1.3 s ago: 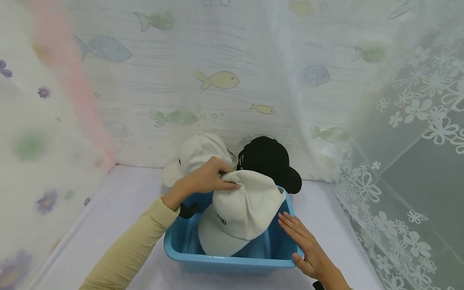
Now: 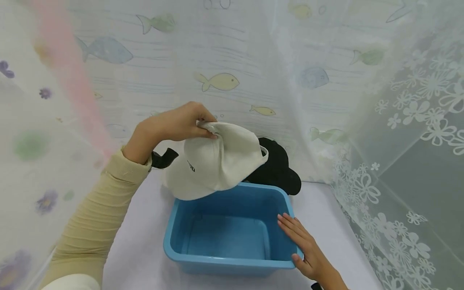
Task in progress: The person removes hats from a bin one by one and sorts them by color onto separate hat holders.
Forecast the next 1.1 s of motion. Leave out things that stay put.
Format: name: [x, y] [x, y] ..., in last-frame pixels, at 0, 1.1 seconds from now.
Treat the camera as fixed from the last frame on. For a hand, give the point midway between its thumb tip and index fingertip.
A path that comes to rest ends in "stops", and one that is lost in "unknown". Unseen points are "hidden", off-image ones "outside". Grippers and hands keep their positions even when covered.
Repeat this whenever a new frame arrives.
white baseball cap: [216, 161] [206, 155]
left hand: [213, 141] [209, 132]

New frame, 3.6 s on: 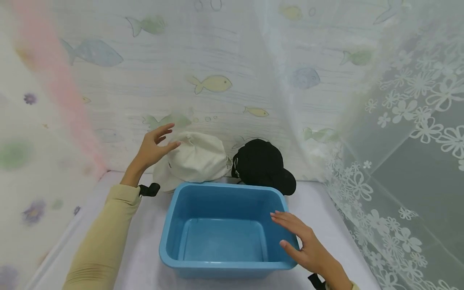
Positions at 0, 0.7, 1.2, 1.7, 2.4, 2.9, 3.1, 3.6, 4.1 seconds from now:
left hand: [175, 134] [146, 169] [150, 175] [157, 169] [154, 157] [158, 170] [158, 174] [154, 172] [157, 174]
right hand: [273, 228] [229, 156] [212, 149] [212, 144] [209, 150] [211, 160] [212, 162] [212, 155] [211, 160]

